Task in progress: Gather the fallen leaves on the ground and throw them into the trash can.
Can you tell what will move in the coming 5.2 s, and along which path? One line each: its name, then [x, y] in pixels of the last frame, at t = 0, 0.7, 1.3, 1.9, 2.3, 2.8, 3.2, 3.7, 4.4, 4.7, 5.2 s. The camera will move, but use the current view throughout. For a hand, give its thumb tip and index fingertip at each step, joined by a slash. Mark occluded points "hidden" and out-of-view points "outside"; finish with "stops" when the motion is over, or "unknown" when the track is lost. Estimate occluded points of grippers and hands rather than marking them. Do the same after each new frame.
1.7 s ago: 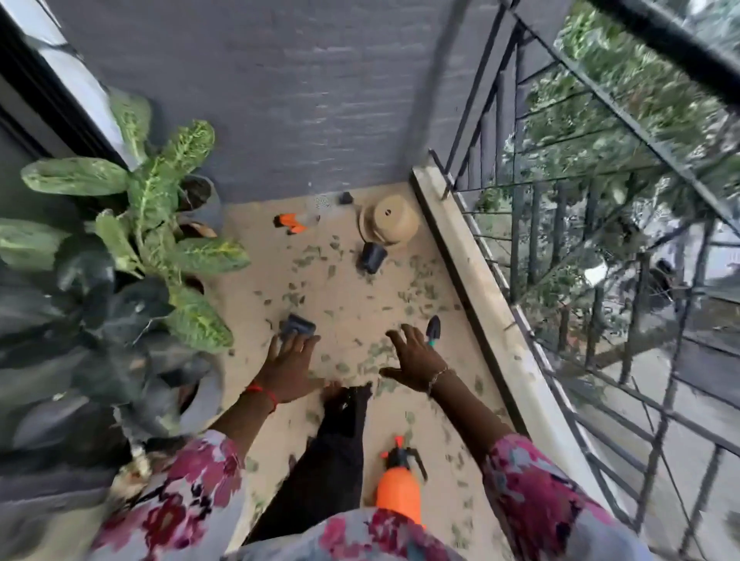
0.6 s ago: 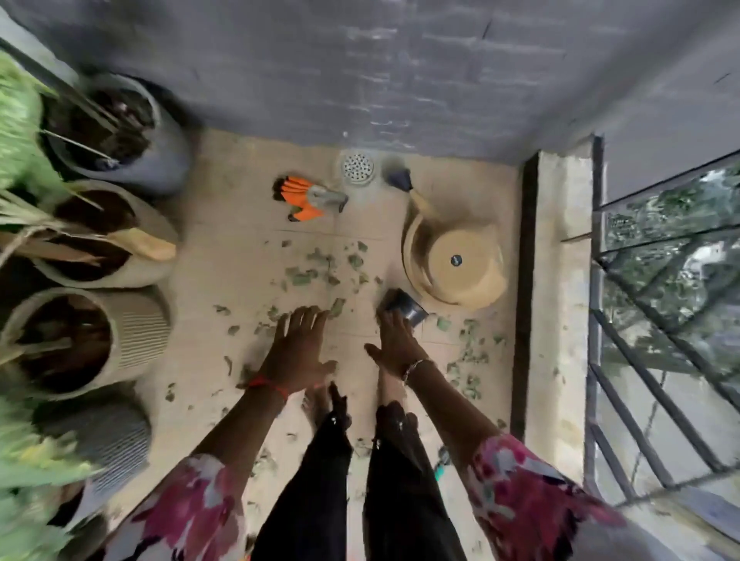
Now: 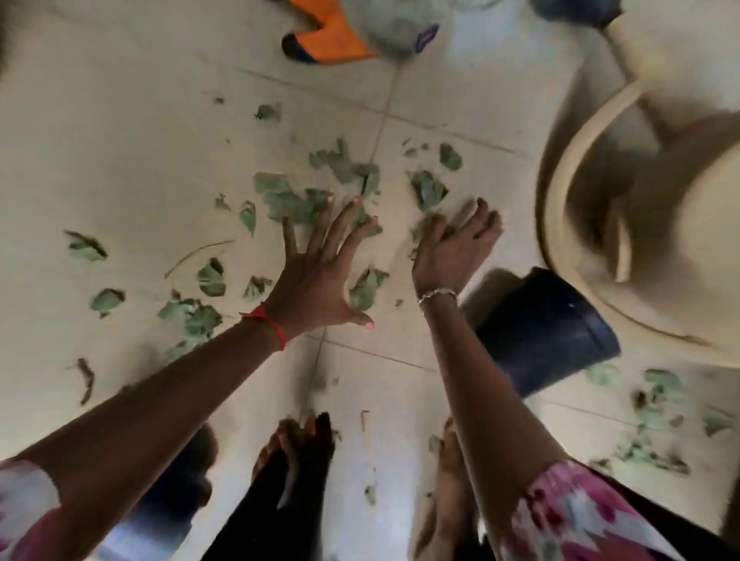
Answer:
handful of fallen green leaves: [330, 191] [338, 170] [285, 165] [269, 194] [271, 179] [232, 210] [224, 228] [141, 265] [29, 328] [20, 332] [12, 335]
left hand: [370, 332]/[374, 223] [359, 199]/[339, 118] [288, 150]/[288, 114] [238, 147]/[228, 112] [193, 156]/[238, 154] [227, 181]/[264, 183] [210, 188]/[209, 201] [122, 229]/[118, 244] outside outside outside
right hand: [443, 216]/[483, 204] [369, 151]/[372, 132] [282, 151]/[299, 114] [244, 209]/[264, 164] [251, 177]/[271, 188] [219, 203]/[228, 182] [288, 144]/[314, 118] [218, 302]/[229, 234] [126, 389]/[108, 352] [80, 336]/[56, 300] [71, 294]/[81, 265]

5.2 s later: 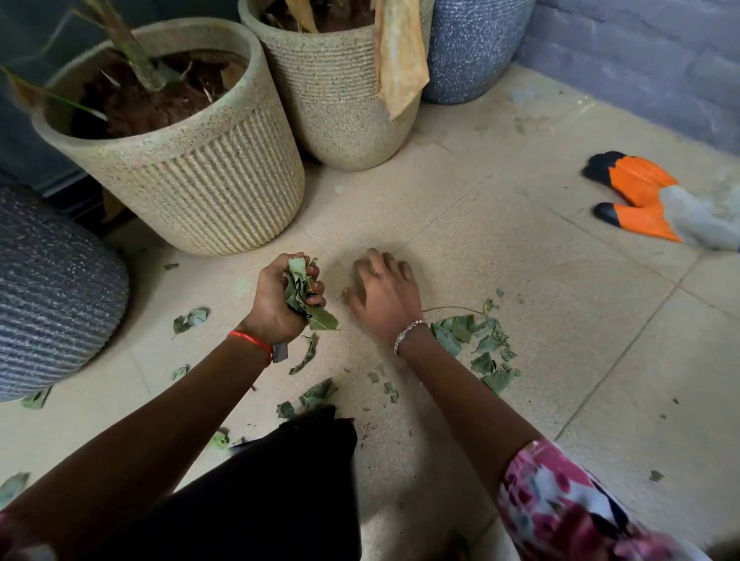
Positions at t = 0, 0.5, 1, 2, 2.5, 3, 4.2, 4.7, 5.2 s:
handful of fallen green leaves: [301, 289] [281, 294] [316, 294] [373, 318] [374, 319] [403, 314] [433, 324] [394, 306] [387, 311]
left hand: [309, 261]/[308, 265] [287, 266]/[287, 269] [321, 262]/[322, 272] [385, 285]/[388, 293] [389, 287]/[390, 295] [419, 282]/[419, 290] [441, 297]/[461, 307] [402, 283]/[411, 288] [394, 287]/[405, 293]
right hand: [349, 286]/[361, 273] [310, 360]/[304, 332] [410, 344]/[417, 316] [449, 331]/[451, 308] [407, 335]/[430, 320] [474, 300]/[483, 323] [443, 296]/[478, 262] [470, 309]/[476, 277] [446, 396]/[482, 335]

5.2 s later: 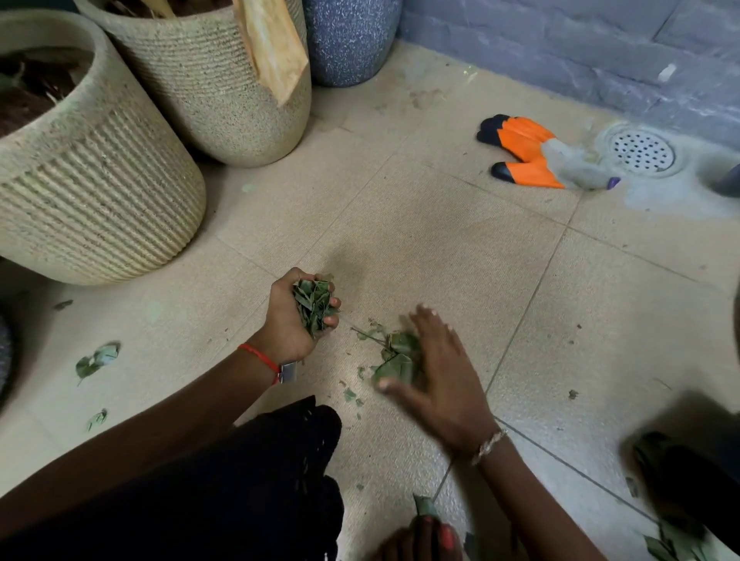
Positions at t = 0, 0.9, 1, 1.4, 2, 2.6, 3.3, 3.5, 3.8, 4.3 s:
handful of fallen green leaves: [313, 303] [319, 291] [320, 292] [331, 295] [333, 287] [330, 287] [307, 275] [316, 275] [328, 275] [336, 274]
left hand: [317, 278]/[326, 281] [323, 267]/[333, 270] [324, 266]/[335, 271] [337, 270]/[345, 275] [345, 263]/[375, 263] [325, 269]/[348, 260] [298, 257]/[318, 248] [314, 254]/[329, 249] [325, 254]/[346, 248] [331, 253]/[352, 247]
right hand: [381, 372]/[409, 306] [385, 339]/[366, 336] [408, 322]/[391, 310] [435, 314]/[450, 300] [349, 276]/[330, 266] [431, 297]/[436, 269] [349, 345]/[333, 316] [385, 368]/[362, 346] [383, 372]/[384, 379] [450, 293]/[452, 286]

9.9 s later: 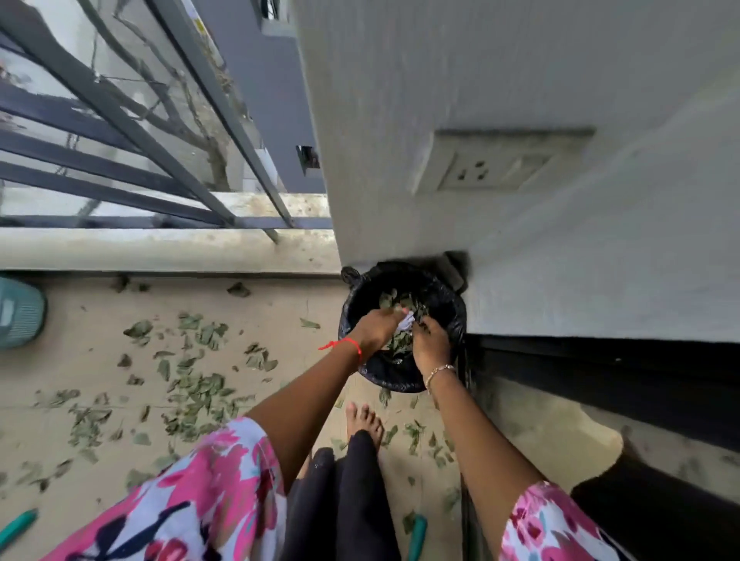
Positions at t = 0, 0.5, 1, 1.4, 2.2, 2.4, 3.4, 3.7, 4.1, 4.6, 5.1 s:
left hand: [414, 307]/[403, 326] [42, 415]/[74, 345] unknown
right hand: [419, 333]/[419, 325] [85, 416]/[127, 357] unknown

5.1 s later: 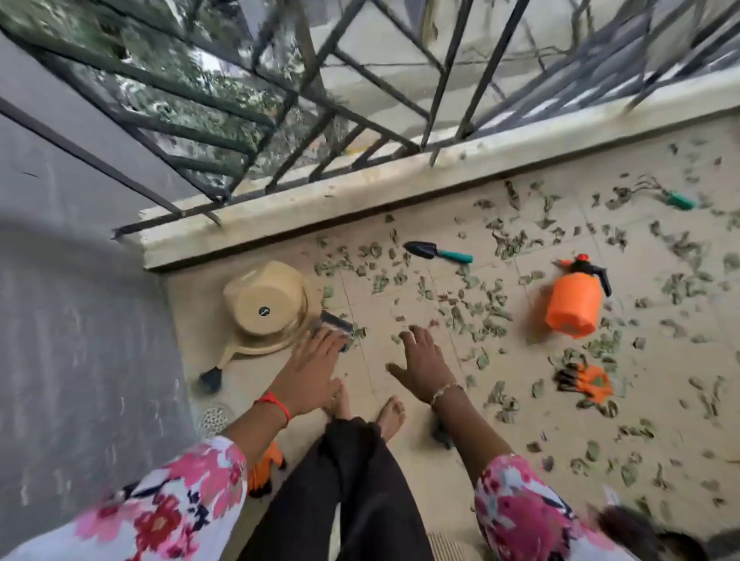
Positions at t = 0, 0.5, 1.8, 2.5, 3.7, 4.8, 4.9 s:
small pile of fallen green leaves: [360, 335] [360, 335] [368, 344] [379, 341] [378, 325] [379, 314] [381, 318]
left hand: [344, 370]/[347, 328] [351, 375]/[348, 361] [363, 354]/[354, 329] [374, 363]/[376, 341] [373, 331]/[373, 313] [379, 316]/[378, 298] [379, 317]/[380, 299]
right hand: [388, 362]/[401, 331] [354, 354]/[368, 330] [366, 340]/[365, 331] [388, 361]/[409, 364] [378, 326]/[399, 312] [380, 313]/[383, 299] [378, 321]/[388, 303]

